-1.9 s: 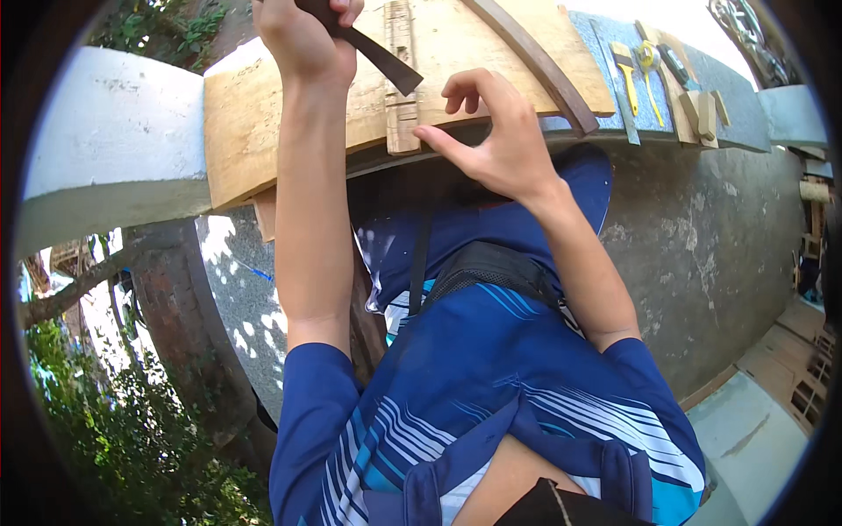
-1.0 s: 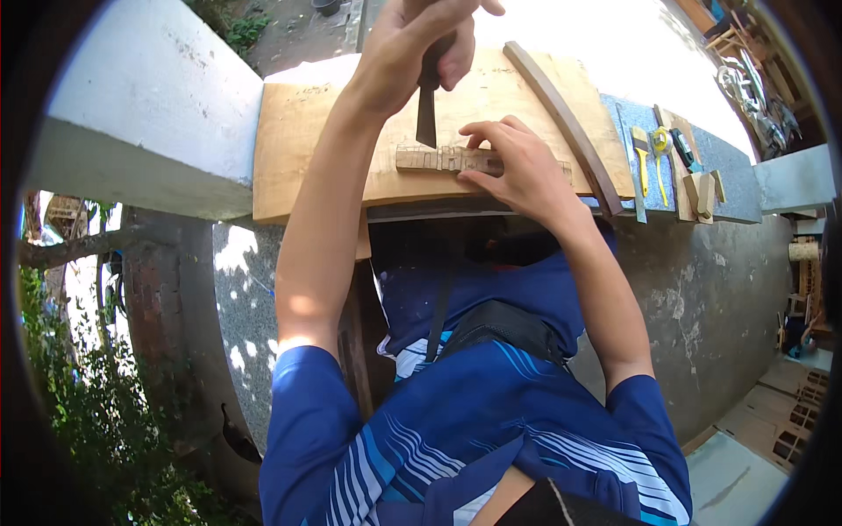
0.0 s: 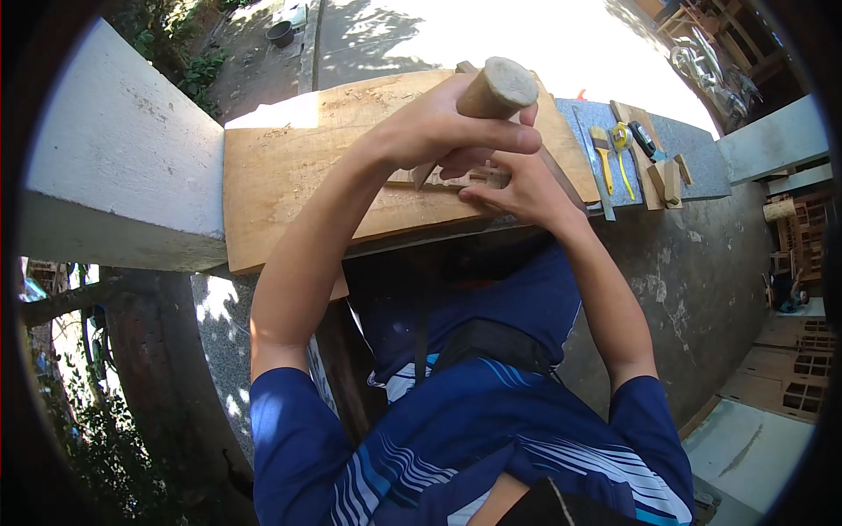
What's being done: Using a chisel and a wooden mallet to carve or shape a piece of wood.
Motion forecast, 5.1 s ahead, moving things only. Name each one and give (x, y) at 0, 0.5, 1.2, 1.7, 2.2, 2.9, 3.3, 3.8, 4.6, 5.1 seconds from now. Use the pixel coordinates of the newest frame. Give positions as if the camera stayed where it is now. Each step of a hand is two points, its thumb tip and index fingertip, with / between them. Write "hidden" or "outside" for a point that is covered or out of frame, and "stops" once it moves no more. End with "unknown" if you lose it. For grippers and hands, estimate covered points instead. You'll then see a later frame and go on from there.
wooden-handled chisel: (460, 121) (357, 146) (346, 130) (346, 144) (340, 166) (350, 148) (361, 151) (355, 156) (345, 156) (342, 153)
left hand: (537, 145)/(528, 121) (381, 141)/(383, 71) (269, 99)/(329, 85) (278, 125)/(330, 125) (281, 164)/(327, 151) (290, 130)/(338, 130) (302, 136)/(354, 137) (287, 146)/(342, 139) (269, 136)/(321, 141) (268, 130)/(318, 138)

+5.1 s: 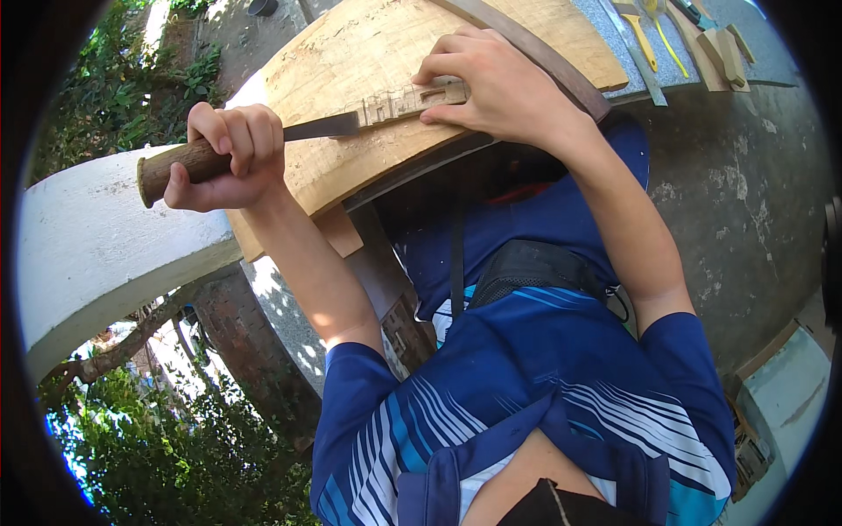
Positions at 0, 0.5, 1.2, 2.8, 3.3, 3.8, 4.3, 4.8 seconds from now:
wooden-handled chisel: (247, 149) (246, 144) (249, 146) (240, 152) (280, 137) (335, 33) (371, 14) hidden
long dark wooden stick mallet: (533, 46) (533, 46) (533, 46) (511, 41) outside hidden (793, 106) hidden
left hand: (166, 184)/(216, 152) (159, 180)/(217, 140) (169, 185)/(221, 146) (198, 156)/(235, 151) (264, 87)/(282, 110) (380, 32)/(371, 56) (412, 27)/(392, 48) (442, 33)/(412, 46)
right hand: (426, 112)/(429, 82) (429, 111)/(433, 80) (432, 110)/(434, 77) (476, 54)/(494, 22) (553, 18)/(575, 13) (821, 207)/(738, 99) (756, 165)/(701, 107) (701, 141)/(660, 123)

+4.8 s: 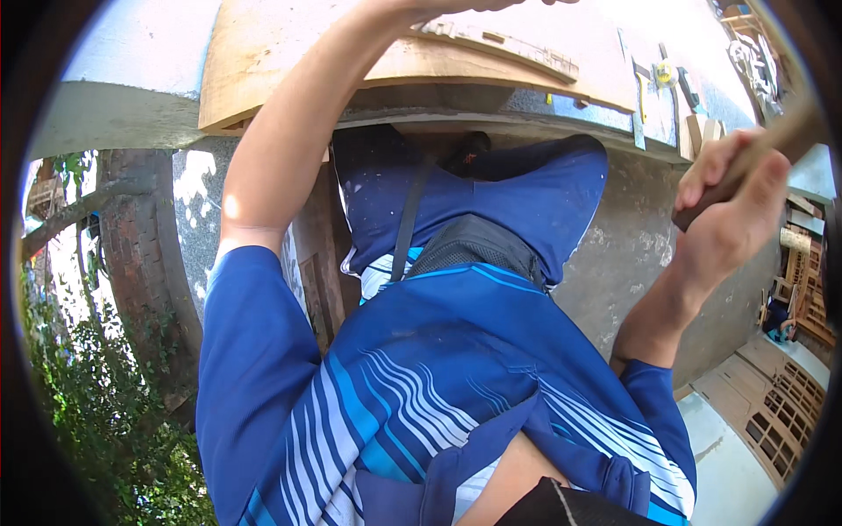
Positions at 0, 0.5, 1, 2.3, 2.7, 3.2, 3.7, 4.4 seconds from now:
wooden-handled chisel: hidden hidden hidden (348, 30) (339, 29) (332, 26) (339, 39) (364, 21)
notched light wood workpiece: (495, 41) (495, 41) (495, 41) (467, 45) (453, 46) (453, 42) (457, 44) (479, 43)
long dark wooden stick mallet: (783, 142) (701, 110) (598, 86) outside outside outside outside (556, 5)
left hand: outside (535, 3)/outside (537, 20)/(512, 7) (378, 39)/(383, 10) (382, 34)/(372, 10) (381, 23)/(367, 15) (379, 42)/(368, 16) (394, 41)/(403, 11)
right hand: (717, 125)/(685, 116) (672, 125)/(658, 106) (627, 114)/(623, 113) (591, 28)/(593, 35) (573, 31)/(580, 42) (570, 32)/(578, 38) (567, 31)/(580, 35) (584, 41)/(593, 55)

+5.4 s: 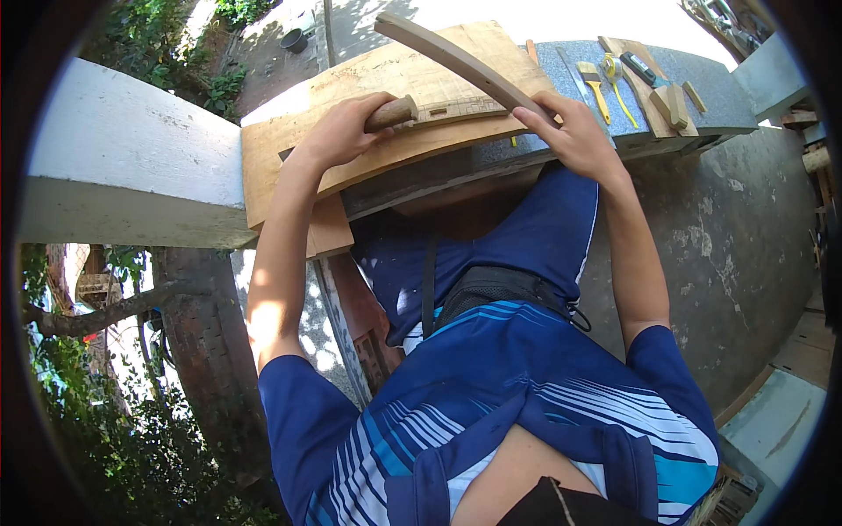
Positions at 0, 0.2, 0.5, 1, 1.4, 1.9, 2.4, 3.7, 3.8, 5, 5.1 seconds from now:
wooden-handled chisel: (362, 125) (359, 128) (352, 131) (355, 136) (357, 131) (339, 98) (400, 74) (348, 89) (334, 95) (317, 150) (316, 148)
notched light wood workpiece: (439, 113) (436, 114) (436, 111) (440, 115) (439, 113) (435, 110) (435, 110) (432, 91) stops
long dark wooden stick mallet: (471, 70) (463, 80) (482, 89) (489, 95) (482, 103) (484, 105) (502, 98) (481, 53) (527, 67) hidden hidden
left hand: (390, 130)/(390, 106) (387, 137)/(386, 111) (379, 135)/(376, 110) (387, 140)/(383, 115) (389, 140)/(389, 111) (371, 32)/(366, 38) (454, 21)/(447, 20) (376, 62)/(371, 70) (343, 76)/(352, 76) (288, 158)/(300, 134) (289, 156)/(301, 133)
right hand: (516, 112)/(527, 117) (519, 127)/(527, 127) (531, 142)/(536, 140) (536, 148)/(537, 150) (528, 153)/(530, 156) (522, 152)/(526, 162) (533, 147)/(534, 162) (460, 77)/(478, 54) (461, 75)/(476, 53) (458, 75)/(465, 61) (458, 77)/(464, 64)

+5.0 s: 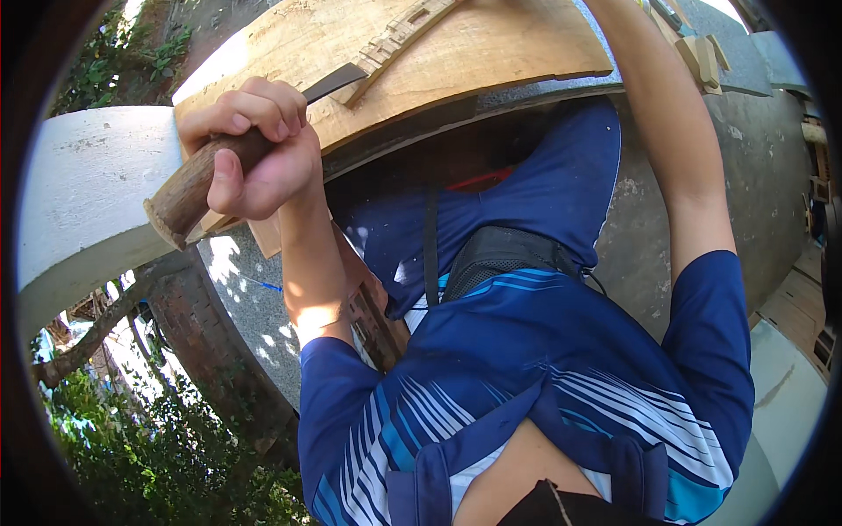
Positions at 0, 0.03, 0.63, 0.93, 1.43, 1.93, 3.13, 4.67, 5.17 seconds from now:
wooden-handled chisel: (261, 138) (259, 136) (304, 94) (328, 75) (305, 17) (341, 67) hidden (375, 52) (352, 57)
notched light wood workpiece: (416, 21) (414, 20) (372, 78) (413, 27) (429, 18) (422, 19) (409, 49) stops
long dark wooden stick mallet: hidden hidden outside outside outside outside (653, 32) hidden hidden
left hand: (219, 165)/(230, 120) (220, 162)/(231, 117) outside outside outside outside outside outside outside

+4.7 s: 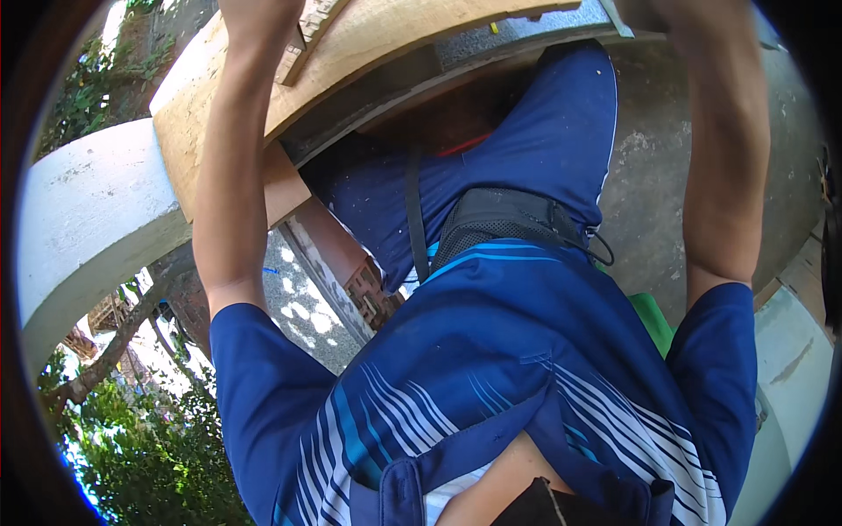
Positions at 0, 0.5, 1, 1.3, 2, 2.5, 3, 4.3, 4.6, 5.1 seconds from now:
wooden-handled chisel: (297, 34) (280, 44) (286, 49) (274, 61) (269, 24) (220, 103) (240, 119) (222, 110) (249, 111) (253, 97)
notched light wood workpiece: (322, 13) (322, 13) (322, 13) (322, 13) (322, 13) (295, 22) stops
left hand: outside outside outside outside outside (254, 81)/(236, 72) (276, 92)/(246, 81) (257, 88)/(239, 70) (278, 90)/(248, 73) (275, 81)/(245, 59)

